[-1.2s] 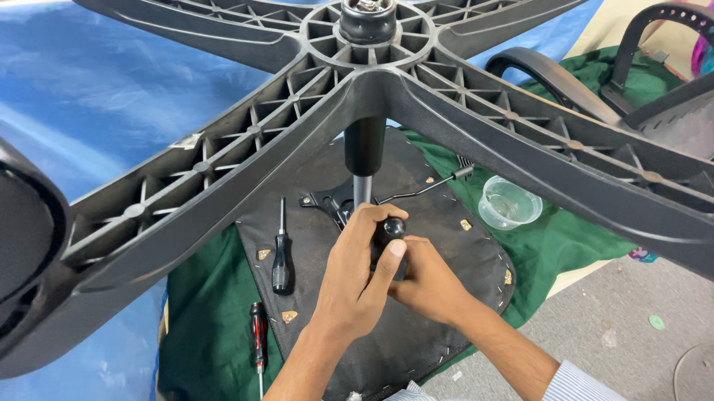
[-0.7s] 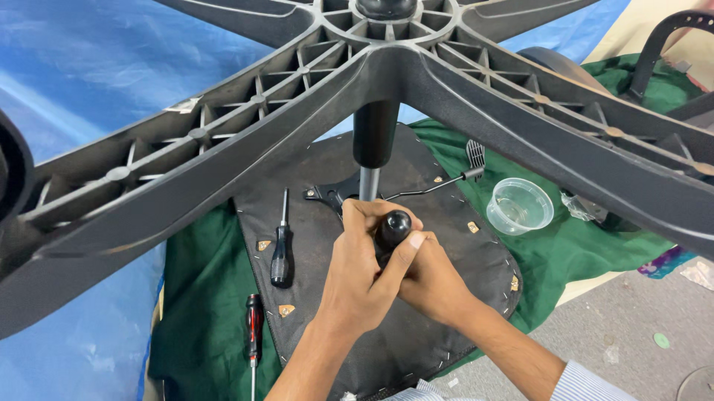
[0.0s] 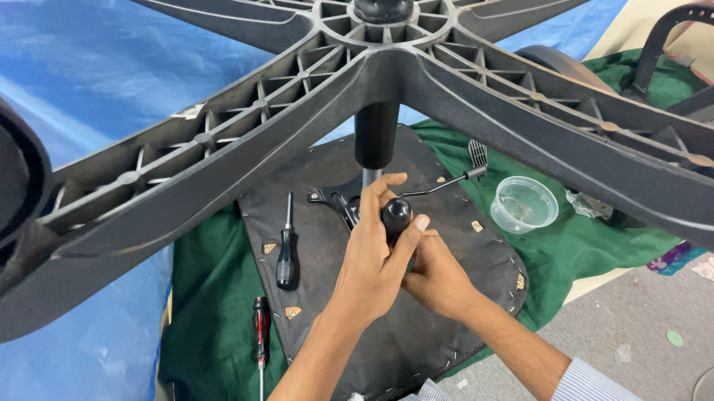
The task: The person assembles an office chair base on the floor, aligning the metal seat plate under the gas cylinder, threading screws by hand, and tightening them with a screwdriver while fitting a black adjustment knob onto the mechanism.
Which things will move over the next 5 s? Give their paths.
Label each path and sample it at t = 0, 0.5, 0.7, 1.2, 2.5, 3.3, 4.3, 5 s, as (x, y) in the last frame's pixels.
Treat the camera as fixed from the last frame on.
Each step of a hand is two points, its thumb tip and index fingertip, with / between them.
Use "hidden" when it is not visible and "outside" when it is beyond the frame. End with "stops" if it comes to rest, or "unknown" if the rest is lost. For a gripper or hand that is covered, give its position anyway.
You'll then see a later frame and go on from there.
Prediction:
large black-handled screwdriver: (396, 225) (393, 217) (394, 218) (397, 219) (381, 223) (393, 218) stops
left hand: (420, 222)/(398, 183) (403, 214)/(400, 197) (410, 219)/(395, 198) (424, 217)/(393, 204) (377, 230)/(387, 198) (404, 223)/(396, 197) (408, 232)/(401, 208) (385, 244)/(397, 223)
right hand: (394, 272)/(394, 259) (393, 271)/(396, 265) (391, 273)/(393, 267) (397, 275)/(386, 256) (378, 226)/(386, 202) (378, 208)/(384, 192) (388, 199)/(375, 206) (383, 205)/(376, 213)

